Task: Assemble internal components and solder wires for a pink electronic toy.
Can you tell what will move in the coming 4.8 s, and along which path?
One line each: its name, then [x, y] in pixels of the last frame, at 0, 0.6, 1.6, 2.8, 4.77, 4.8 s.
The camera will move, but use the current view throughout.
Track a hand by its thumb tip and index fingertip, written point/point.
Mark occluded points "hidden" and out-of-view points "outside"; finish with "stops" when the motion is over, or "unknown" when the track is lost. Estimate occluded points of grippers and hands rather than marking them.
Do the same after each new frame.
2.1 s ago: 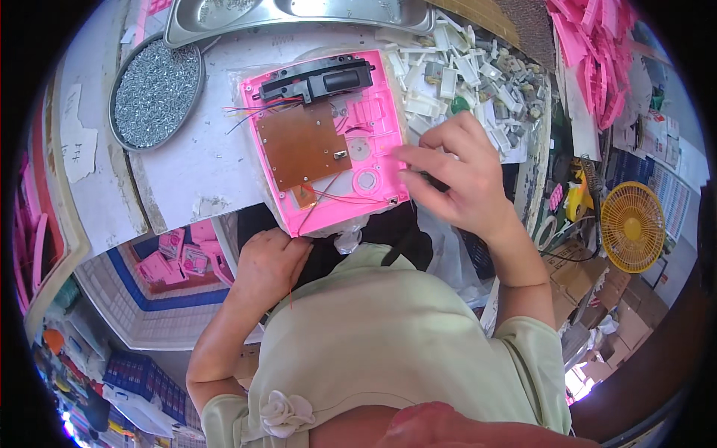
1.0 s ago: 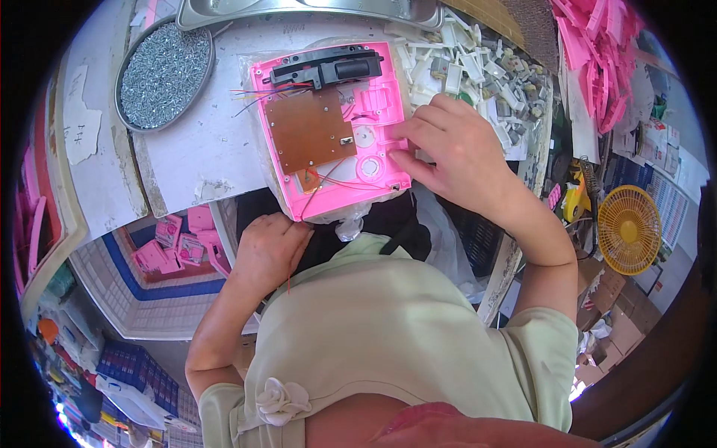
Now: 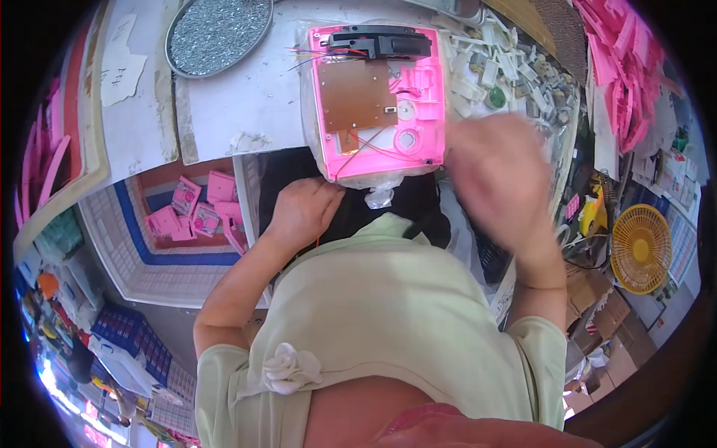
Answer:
small round black speaker: hidden hidden hidden [400, 141] [419, 140] [419, 140]
left hand: [338, 197]/[335, 191] [334, 185]/[334, 173] [332, 184]/[336, 173] [328, 181]/[333, 167] [371, 184]/[370, 192] [372, 185]/[369, 194]
right hand: [458, 160]/[443, 133] [393, 173]/[392, 139] unknown

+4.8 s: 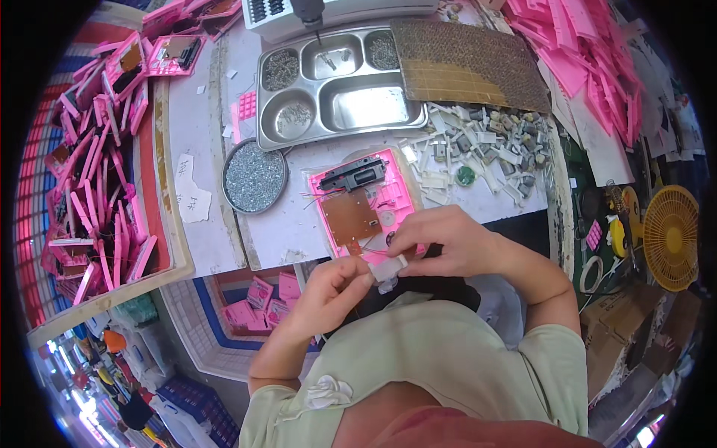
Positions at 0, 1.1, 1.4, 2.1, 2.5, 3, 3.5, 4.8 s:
white rectangular plastic piece: [388, 269] [466, 203] [446, 194] [407, 215] [395, 216] [390, 217] [396, 217] [396, 217]
small silver motor with blue cap: hidden hidden hidden hidden hidden hidden [463, 142] [525, 209]
brown corrugated cardboard sheet: [470, 63] [470, 63] [470, 63] [470, 63] [470, 63] [470, 63] [470, 63] [501, 83]
left hand: [369, 277]/[371, 283] [374, 225]/[373, 218] [400, 218]/[399, 210] [362, 216]/[359, 211] [365, 213]/[362, 210] [364, 218]/[362, 216] [361, 221]/[359, 212] [500, 202]/[520, 180]
right hand: [404, 275]/[391, 256] [475, 215]/[467, 189] [461, 206]/[456, 185] [428, 221]/[416, 206] [417, 219]/[405, 205] [409, 229]/[400, 216] [466, 147]/[465, 133] [541, 220]/[533, 205]

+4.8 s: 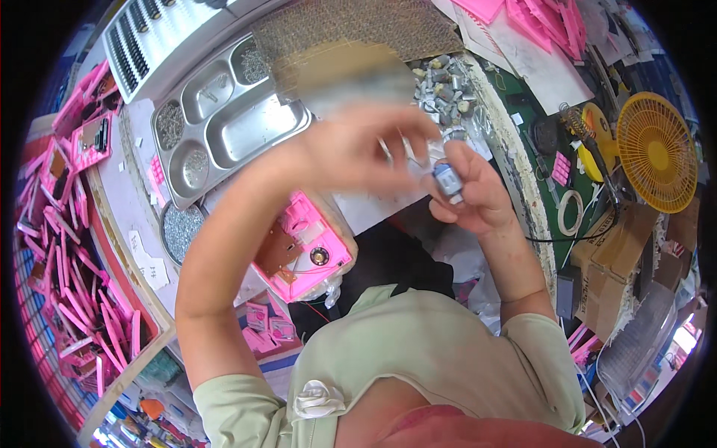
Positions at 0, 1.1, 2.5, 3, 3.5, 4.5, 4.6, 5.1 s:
small silver motor with blue cap: [447, 180] [459, 189] [339, 219] [307, 260] [318, 273] [332, 200] [318, 203] [291, 213]
brown corrugated cardboard sheet: [353, 47] [321, 48] [364, 37] stops
left hand: [411, 183]/[430, 148] [388, 43]/[375, 41] [317, 258]/[315, 249] [330, 272]/[310, 253] [321, 272]/[314, 272] [321, 235]/[313, 221] [319, 243]/[315, 232] [314, 261]/[309, 253]
right hand: [470, 188]/[458, 171] [469, 201]/[445, 163] [366, 225]/[350, 187] [334, 263]/[311, 237] [339, 277]/[318, 244] [360, 195]/[344, 180] [347, 199]/[333, 180] [321, 205]/[305, 195]

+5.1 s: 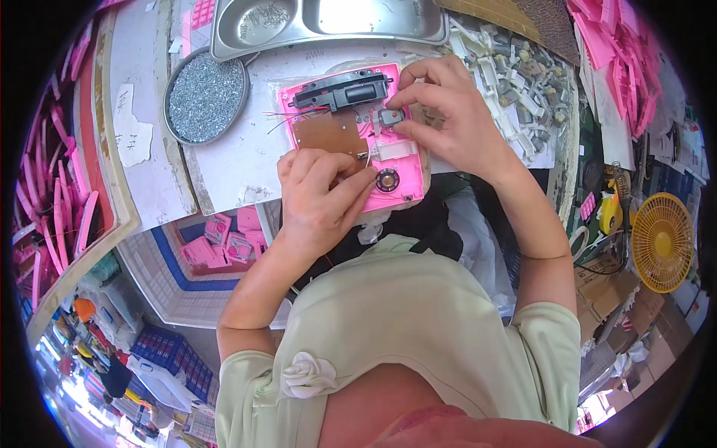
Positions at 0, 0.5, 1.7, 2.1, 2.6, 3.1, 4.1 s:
thin yellow and blue wires: [285, 121] [285, 121] hidden hidden hidden [307, 120] [310, 141]
left hand: [364, 184]/[371, 172] [366, 182]/[370, 171] [343, 161]/[348, 151] [342, 162]/[346, 151] [248, 87]/[228, 58] [273, 130]/[264, 118] [301, 155]/[288, 154]
right hand: [405, 126]/[396, 106] [403, 119]/[395, 106] [604, 312]/[620, 306] [600, 310]/[615, 306] [640, 269]/[656, 271] [428, 157]/[438, 155] [330, 135]/[315, 124]

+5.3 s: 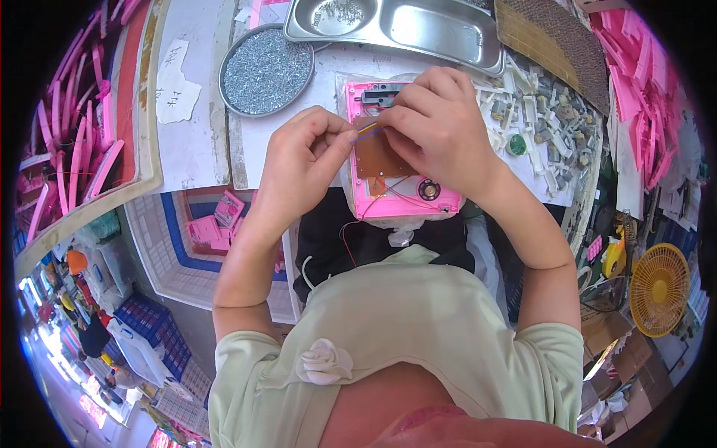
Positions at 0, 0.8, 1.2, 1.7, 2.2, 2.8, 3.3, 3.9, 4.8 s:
black soldering iron: [625, 237] [625, 237] [625, 237] [625, 237] [625, 261] [513, 196] [501, 194] [498, 205] [508, 194]
thin yellow and blue wires: [366, 130] [395, 142] [427, 150] [434, 135] [433, 133] [436, 135] [439, 136] [438, 135] [441, 127]
left hand: [350, 138]/[346, 136] [329, 126]/[327, 111] [425, 141]/[431, 124] [423, 142]/[424, 136] [432, 142]/[433, 135] unknown
right hand: [394, 130]/[389, 119] [409, 136]/[405, 126] [440, 143]/[445, 134] [609, 253]/[610, 251] [633, 287]/[628, 281] [519, 202]/[529, 186] [505, 204]/[511, 189] [495, 213]/[510, 202] [504, 204]/[522, 192]

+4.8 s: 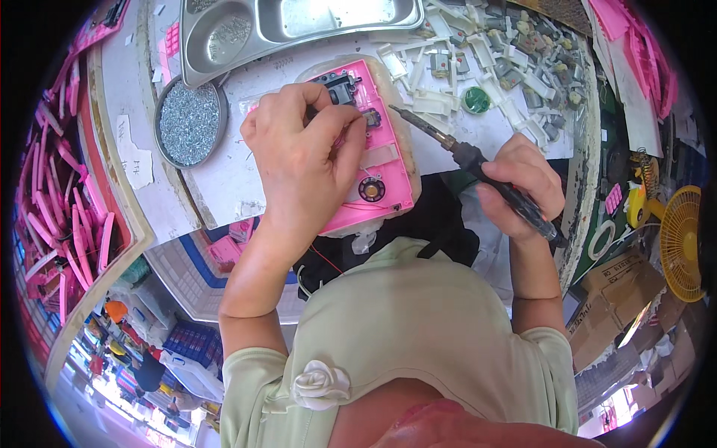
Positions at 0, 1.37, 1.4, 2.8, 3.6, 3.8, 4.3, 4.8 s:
black soldering iron: [476, 166] [456, 164] [456, 164] [475, 161] [469, 155] [472, 156] [442, 152] [336, 74]
thin yellow and blue wires: [364, 114] [365, 118] [365, 118] [363, 116] [363, 116] [336, 129] [336, 129] hidden
thin red and black wires: hidden hidden hidden hidden hidden hidden [292, 124] [313, 110]
left hand: [357, 128]/[353, 121] [354, 128]/[352, 123] [354, 129]/[352, 123] [357, 129]/[348, 127] [356, 126]/[349, 124] [336, 130]/[321, 112] [284, 141]/[279, 129] [311, 119]/[309, 108]
right hand: [470, 181]/[484, 165] [454, 179]/[462, 165] [452, 178]/[460, 165] [473, 177]/[483, 164] [466, 174]/[474, 160] [469, 173]/[480, 158] [457, 160]/[463, 128] [327, 107]/[288, 57]

